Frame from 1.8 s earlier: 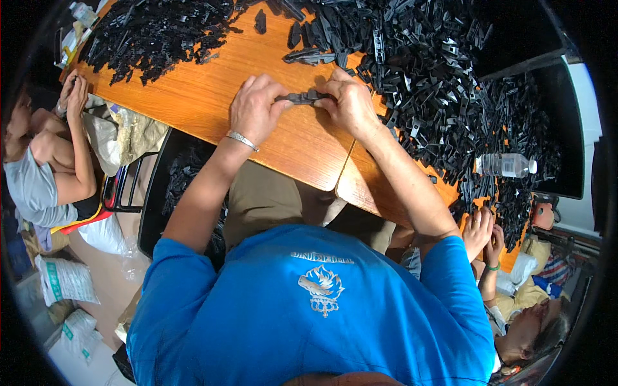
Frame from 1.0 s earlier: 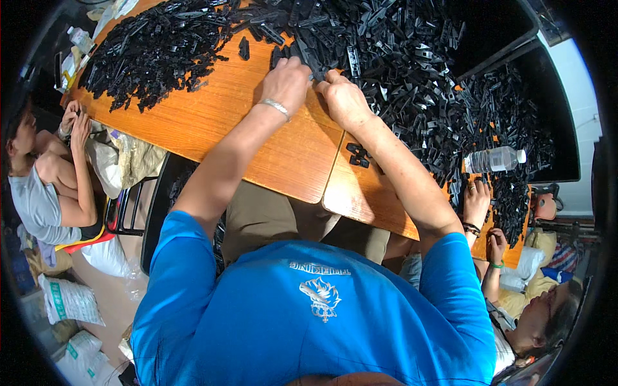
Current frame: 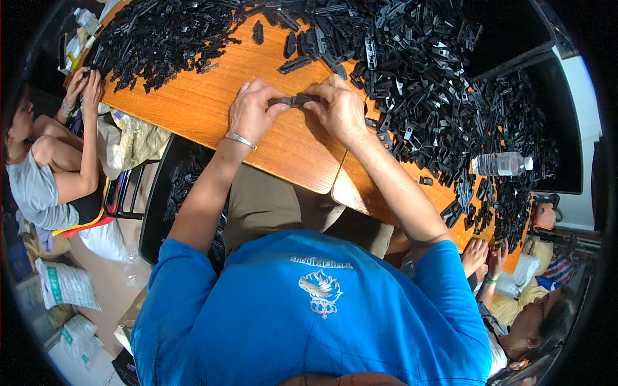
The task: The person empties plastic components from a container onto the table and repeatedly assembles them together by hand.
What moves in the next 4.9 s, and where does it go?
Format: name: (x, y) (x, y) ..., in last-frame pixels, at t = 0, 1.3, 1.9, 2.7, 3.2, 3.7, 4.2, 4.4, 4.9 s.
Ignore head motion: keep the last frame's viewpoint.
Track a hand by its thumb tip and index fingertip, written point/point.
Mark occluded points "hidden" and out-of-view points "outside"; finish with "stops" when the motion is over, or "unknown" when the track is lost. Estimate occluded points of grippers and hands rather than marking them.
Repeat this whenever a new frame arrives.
long black plastic clip body: (295, 65) (299, 62) (304, 93) (291, 104) hidden hidden hidden hidden hidden
short black plastic clip lever: hidden hidden (332, 109) (312, 102) hidden hidden hidden hidden hidden
long black plastic clip body: (334, 66) (334, 66) (334, 66) (334, 66) (334, 66) (326, 71) (299, 99) (294, 101) (291, 97)
short black plastic clip lever: hidden hidden hidden hidden hidden hidden (334, 104) (316, 99) (303, 96)
left hand: (282, 109)/(279, 97) (295, 66)/(288, 67) (296, 89)/(308, 85) (287, 110)/(284, 100) (223, 123)/(233, 111) (329, 79)/(321, 73) (293, 105)/(292, 93) stops
right hand: (309, 108)/(312, 96) (341, 110)/(346, 106) (329, 119)/(333, 106) (317, 112)/(316, 102) (344, 92)/(349, 88) (349, 96)/(346, 91) (340, 110)/(341, 102) (319, 106)/(323, 96) (305, 101)/(305, 91)

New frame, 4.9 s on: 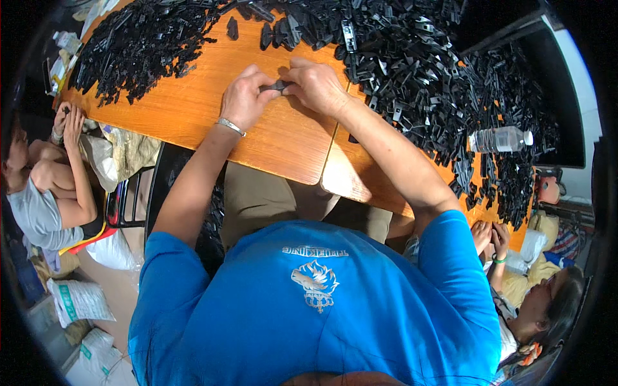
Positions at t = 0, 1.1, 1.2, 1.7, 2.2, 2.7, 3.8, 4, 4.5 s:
long black plastic clip body: (266, 36) (266, 33) (264, 37) (248, 57) (273, 86) (266, 89) hidden hidden hidden
short black plastic clip lever: hidden hidden hidden (312, 101) (300, 87) (279, 87) hidden hidden hidden
long black plastic clip body: (233, 28) (233, 28) (233, 28) (233, 28) (233, 28) (233, 28) (228, 22) (241, 28) (268, 75)
short black plastic clip lever: hidden hidden hidden hidden hidden hidden (337, 94) (331, 97) (319, 109)
left hand: (275, 95)/(270, 85) (269, 39)/(263, 32) (263, 46)/(258, 37) (248, 58)/(238, 55) (263, 92)/(264, 83) (268, 95)/(267, 86) (236, 25)/(225, 24) (242, 35)/(232, 38) (270, 82)/(274, 72)
right hand: (286, 90)/(285, 80) (356, 103)/(352, 92) (349, 103)/(344, 90) (314, 108)/(311, 96) (302, 99)/(302, 86) (282, 94)/(283, 84) (347, 101)/(345, 87) (341, 103)/(343, 95) (325, 116)/(321, 104)

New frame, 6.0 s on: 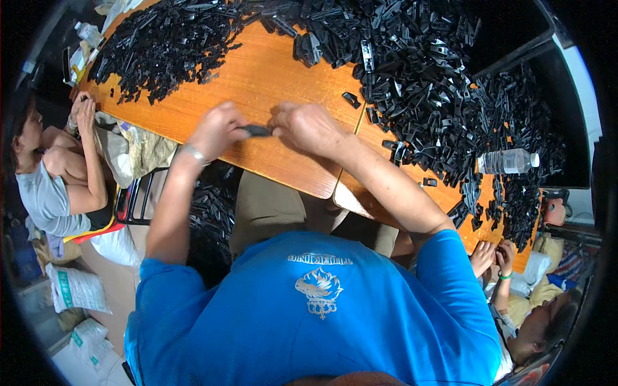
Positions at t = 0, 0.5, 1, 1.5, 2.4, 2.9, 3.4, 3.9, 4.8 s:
long black plastic clip body: hidden (299, 45) (275, 65) (275, 78) (283, 128) (226, 160) hidden hidden hidden
short black plastic clip lever: (351, 99) (341, 103) (332, 123) (331, 125) (304, 124) (237, 161) hidden hidden hidden
long black plastic clip body: hidden (292, 72) (292, 72) (292, 72) (292, 72) (292, 72) (292, 75) (291, 81) (298, 124)
short black plastic clip lever: hidden hidden hidden hidden hidden hidden (375, 129) (371, 124) (342, 143)
left hand: (240, 133)/(241, 125) (301, 52)/(294, 43) (271, 70)/(263, 62) (274, 74)/(268, 70) (276, 131)/(271, 124) (210, 164)/(216, 156) (280, 80)/(288, 64) (287, 92)/(289, 76) (296, 134)/(295, 118)
right hand: (276, 134)/(278, 127) (344, 111)/(343, 98) (327, 129)/(333, 120) (334, 133)/(336, 121) (306, 133)/(306, 120) (327, 151)/(334, 145) (375, 140)/(376, 120) (369, 147)/(369, 136) (341, 152)/(344, 137)

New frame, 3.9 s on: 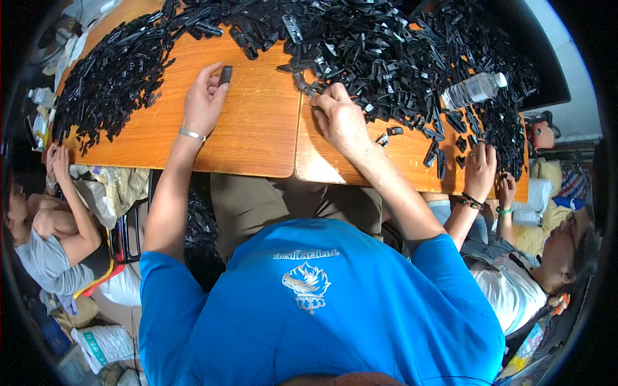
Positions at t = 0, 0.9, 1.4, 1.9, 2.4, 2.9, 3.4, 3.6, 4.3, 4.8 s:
long black plastic clip body: (225, 76) (240, 113) (241, 122) (233, 121) hidden hidden hidden hidden hidden hidden
short black plastic clip lever: (314, 92) (291, 119) (267, 116) (245, 116) hidden hidden hidden hidden hidden hidden
long black plastic clip body: (243, 42) (243, 42) (243, 42) (243, 42) (243, 42) (232, 63) (240, 102) (238, 103) (186, 167) hidden
short black plastic clip lever: hidden hidden hidden hidden (301, 87) (284, 108) (289, 113) (260, 95) (197, 171) hidden
left hand: (227, 88)/(225, 73) (243, 124)/(238, 109) (238, 127)/(234, 112) (239, 127)/(232, 122) (227, 82)/(230, 68) (237, 61)/(225, 55) (225, 105)/(222, 92) (230, 111)/(227, 101) (172, 161)/(175, 153) (235, 49)/(237, 39)
right hand: (319, 115)/(315, 103) (293, 127)/(291, 113) (271, 125)/(270, 113) (250, 126)/(250, 115) (306, 94)/(306, 85) (279, 115)/(282, 103) (297, 118)/(294, 106) (263, 104)/(264, 93) (228, 140)/(227, 129) (280, 82)/(276, 77)

